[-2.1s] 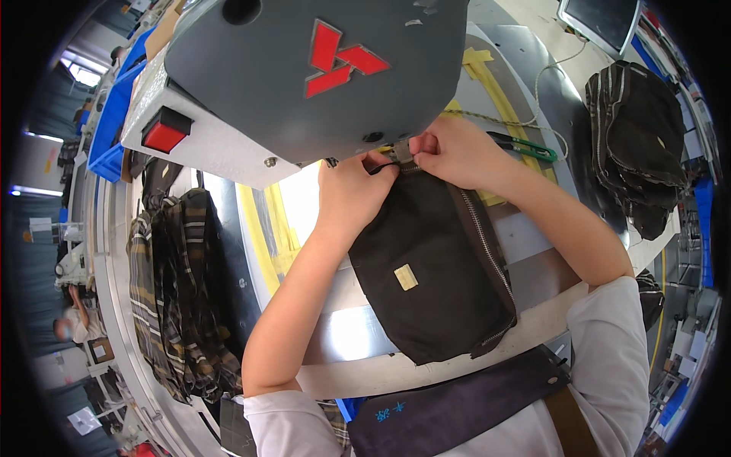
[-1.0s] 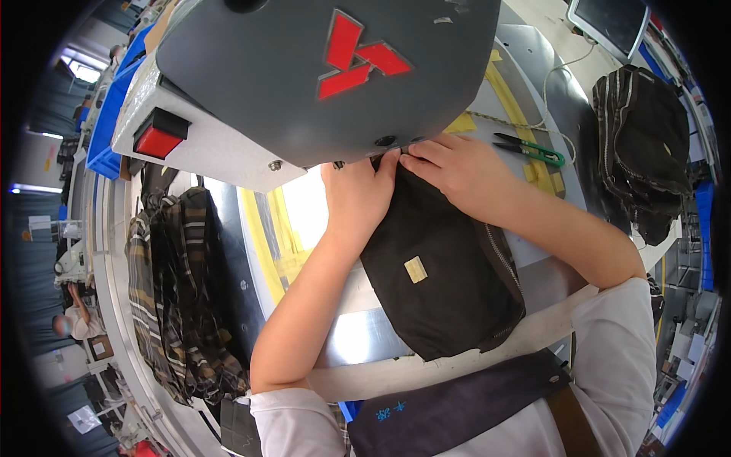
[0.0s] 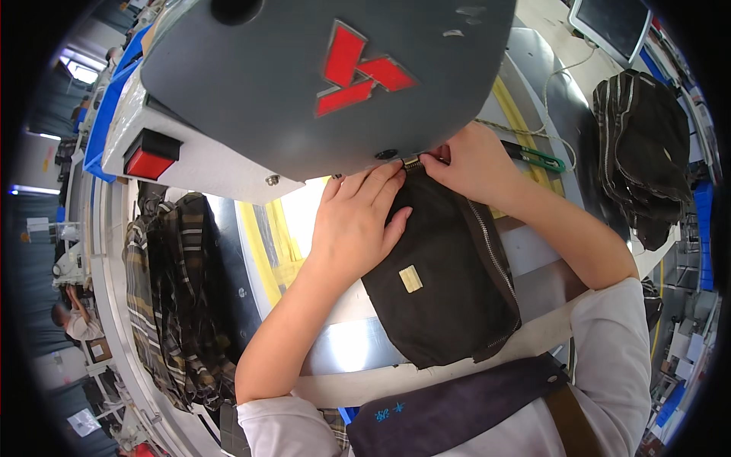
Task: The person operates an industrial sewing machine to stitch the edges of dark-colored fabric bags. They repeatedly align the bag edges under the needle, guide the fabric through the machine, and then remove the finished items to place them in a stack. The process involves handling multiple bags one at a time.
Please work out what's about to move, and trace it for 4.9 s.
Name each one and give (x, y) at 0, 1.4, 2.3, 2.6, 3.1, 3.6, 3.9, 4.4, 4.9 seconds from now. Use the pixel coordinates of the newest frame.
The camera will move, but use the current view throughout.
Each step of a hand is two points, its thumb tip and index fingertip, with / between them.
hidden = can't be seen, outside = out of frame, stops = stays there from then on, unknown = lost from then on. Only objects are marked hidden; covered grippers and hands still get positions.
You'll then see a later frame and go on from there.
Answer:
right hand: (431, 160)/(432, 152) (424, 165)/(419, 152) (430, 161)/(423, 154) (429, 161)/(419, 155) (427, 170)/(425, 167) (428, 170)/(419, 160) (436, 189)/(420, 169) stops

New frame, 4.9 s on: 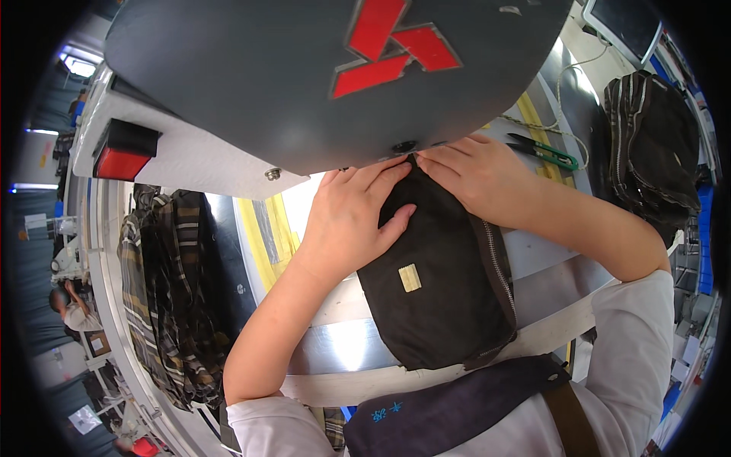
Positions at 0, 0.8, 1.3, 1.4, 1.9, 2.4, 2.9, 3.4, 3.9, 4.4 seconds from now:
dark zippered fabric bag with gold label: (440, 272) (438, 261) (438, 259) (438, 258) (444, 267) (444, 266) (440, 256) (436, 261) (423, 312) (424, 333)
green thread snips: (546, 153) (546, 153) (546, 153) (546, 153) (546, 153) (546, 153) (546, 153) (546, 153) (546, 153) (527, 155)
left hand: (400, 208)/(403, 169) (395, 190)/(393, 157) (398, 192)/(397, 156) (396, 194)/(396, 158) (406, 205)/(404, 171) (407, 204)/(404, 169) (402, 188)/(396, 159) (398, 191)/(394, 164) (407, 229)/(399, 203) (422, 260)/(419, 244)
right hand: (447, 180)/(430, 157) (442, 167)/(428, 147) (444, 171)/(427, 147) (443, 170)/(426, 147) (450, 181)/(432, 159) (451, 180)/(434, 157) (446, 166)/(429, 145) (442, 167)/(427, 150) (451, 241)/(445, 233) (527, 168)/(527, 152)

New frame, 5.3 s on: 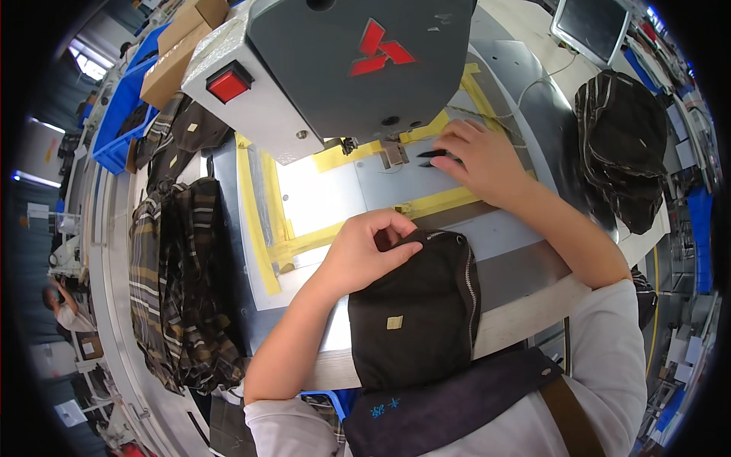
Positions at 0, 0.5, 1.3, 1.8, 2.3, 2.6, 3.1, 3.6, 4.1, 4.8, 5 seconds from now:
green thread snips: (443, 158) (459, 158) stops
left hand: (414, 249)/(407, 239) (416, 248)/(403, 240) (411, 244)/(402, 233) (412, 247)/(403, 236) (404, 268)/(409, 263) (406, 273)/(410, 265) (406, 266)/(408, 267) (407, 267)/(408, 268) (403, 260)/(406, 263) (416, 239)/(411, 230) (415, 237)/(412, 233)
right hand: (435, 171)/(440, 155) (422, 228)/(421, 223) (435, 230)/(429, 225) (434, 230)/(430, 223) (451, 264)/(446, 257) stops

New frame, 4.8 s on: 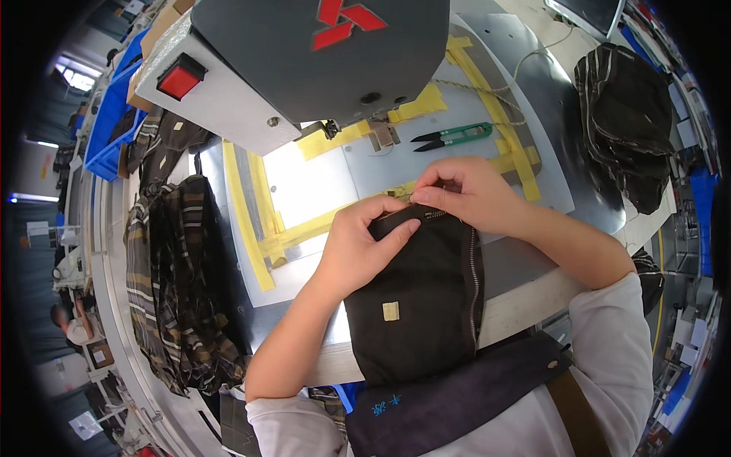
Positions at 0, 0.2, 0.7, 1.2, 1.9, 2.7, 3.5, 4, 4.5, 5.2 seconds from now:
dark zippered fabric bag with gold label: (415, 295) (415, 295) (420, 288) (551, 145) (633, 94) stops
green thread snips: (452, 136) (452, 136) (452, 136) (452, 136) (452, 136) (508, 116) (514, 118) stops
dark zippered fabric bag with gold label: (174, 136) (174, 136) (174, 136) (174, 136) (174, 136) (174, 136) (145, 273) (408, 263) (440, 277) (401, 267)
left hand: (411, 224)/(406, 215) (410, 223)/(407, 218) (398, 209)/(395, 201) (366, 198)/(367, 178) (396, 211)/(399, 194) (148, 258)/(144, 254) (106, 401)/(84, 358) (338, 227)/(311, 195) (405, 204)/(395, 193) (374, 181)/(365, 168)
right hand: (416, 198)/(414, 197) (414, 197)/(413, 198) (450, 226)/(436, 202) (618, 159)/(608, 138) (672, 131)/(673, 117) (526, 126)/(517, 109) (436, 288)/(396, 199) (418, 198)/(413, 189) (417, 213)/(400, 204) (419, 186)/(410, 171)

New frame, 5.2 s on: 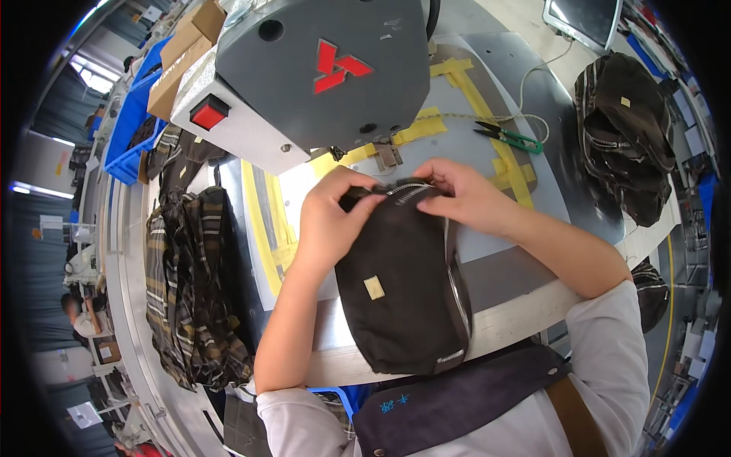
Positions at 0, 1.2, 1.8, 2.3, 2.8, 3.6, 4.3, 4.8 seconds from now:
dark zippered fabric bag with gold label: (405, 280) (408, 297) (412, 291) (408, 290) (411, 294) (414, 292) (408, 291) (413, 295)
left hand: (378, 199)/(370, 187) (403, 225)/(399, 213) (410, 218)/(407, 217) (400, 213)/(398, 206) (399, 214)/(395, 202) (406, 221)/(400, 210) (395, 212)/(392, 205) (405, 217)/(398, 203)
right hand: (419, 203)/(411, 190) (422, 222)/(424, 215) (415, 199)/(419, 197) (418, 205)/(417, 202) (420, 213)/(416, 206) (418, 206)/(424, 207) (426, 196)/(422, 194) (423, 208)/(418, 203)

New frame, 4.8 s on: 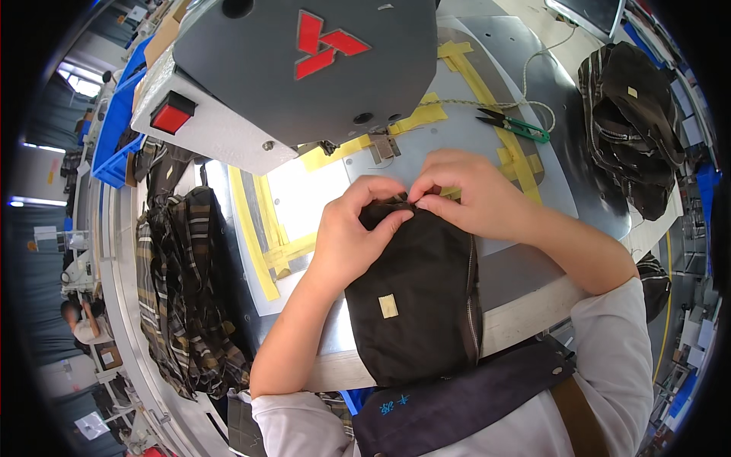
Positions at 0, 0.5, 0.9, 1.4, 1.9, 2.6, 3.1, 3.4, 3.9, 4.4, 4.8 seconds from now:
left hand: (405, 212)/(397, 197) (408, 219)/(399, 214) (402, 216)/(391, 211) (409, 211)/(401, 209) (408, 213)/(400, 205) (399, 204)/(392, 199) (397, 202)/(390, 198) (405, 207)/(398, 202) (397, 200)/(390, 195) (400, 203)/(392, 197) (396, 199)/(390, 194)

